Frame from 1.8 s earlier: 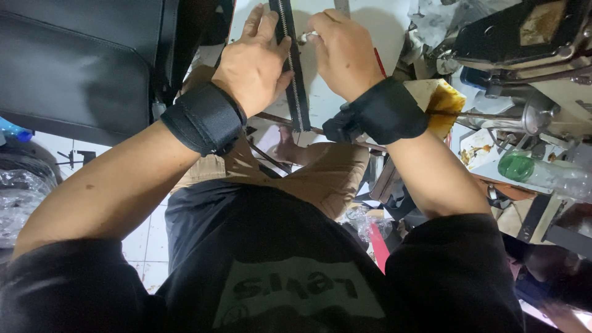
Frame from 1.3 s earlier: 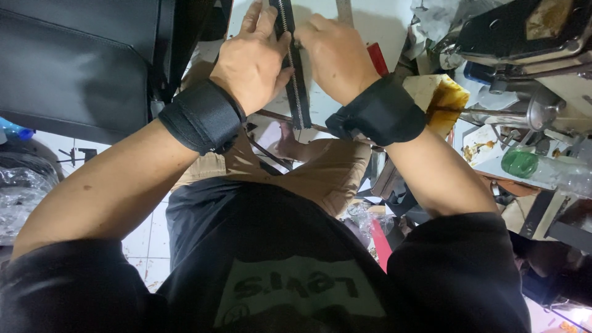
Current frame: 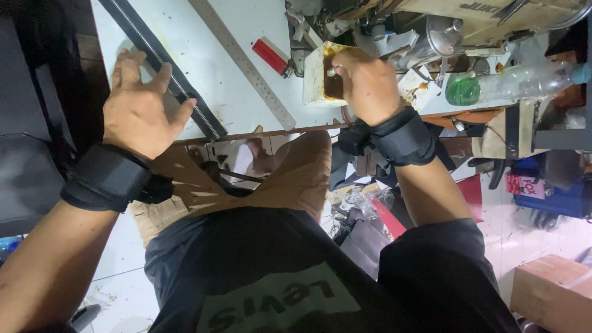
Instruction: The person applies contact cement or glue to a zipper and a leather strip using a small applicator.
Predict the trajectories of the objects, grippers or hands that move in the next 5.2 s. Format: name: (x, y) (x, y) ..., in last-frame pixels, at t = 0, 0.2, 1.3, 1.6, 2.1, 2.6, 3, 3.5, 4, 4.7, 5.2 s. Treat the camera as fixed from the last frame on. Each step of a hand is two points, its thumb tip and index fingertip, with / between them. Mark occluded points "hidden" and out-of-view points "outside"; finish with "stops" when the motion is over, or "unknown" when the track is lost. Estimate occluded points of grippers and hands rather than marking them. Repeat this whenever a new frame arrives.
small white glue applicator: (331, 71) (342, 73) (177, 64) (180, 66) (183, 79) (173, 68) (169, 68) hidden hidden (192, 96) (256, 94)
right hand: (343, 64)/(338, 63) (348, 66)/(344, 62) (184, 58)/(175, 56) (184, 59)/(178, 58) (187, 76)/(180, 75) (179, 61)/(171, 60) (173, 61)/(167, 62) (197, 90)/(184, 91) (211, 102)/(193, 101) (197, 95)/(192, 93) (266, 92)/(260, 89)

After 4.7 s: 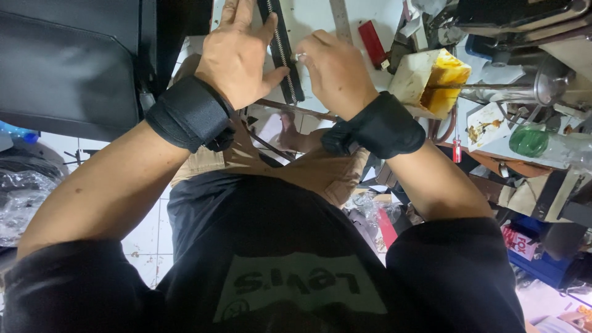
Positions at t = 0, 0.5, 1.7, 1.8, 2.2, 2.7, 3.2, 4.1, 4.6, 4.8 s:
small white glue applicator: (301, 56) (373, 81) (411, 103) (380, 88) (308, 51) (306, 52) (308, 62) (345, 74) (369, 82) (375, 86)
left hand: (278, 69)/(266, 15) (279, 69)/(266, 13) (282, 80)/(270, 15) (282, 81)/(270, 16) (282, 81)/(273, 21) (282, 79)/(274, 23) (280, 77)/(269, 17) (280, 77)/(269, 15) (280, 70)/(265, 3) (273, 29)/outside
right hand: (306, 58)/(302, 54) (386, 84)/(380, 78) (425, 98)/(417, 91) (394, 88)/(386, 80) (316, 47)/(312, 42) (313, 46)/(309, 43) (313, 58)/(310, 53) (319, 95)/(307, 86) (374, 90)/(371, 80) (383, 92)/(382, 83)

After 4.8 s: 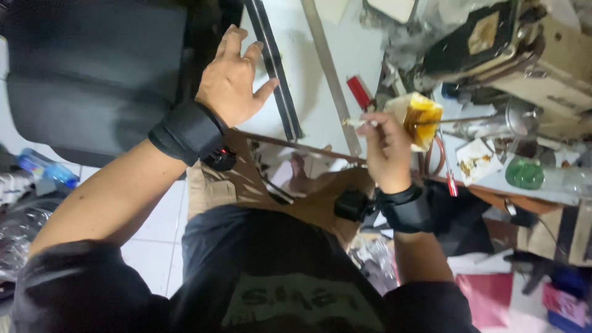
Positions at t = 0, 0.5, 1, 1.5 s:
left hand: (272, 83)/(256, 42) outside outside outside
right hand: (365, 127)/(363, 120) (356, 132)/(353, 124) stops

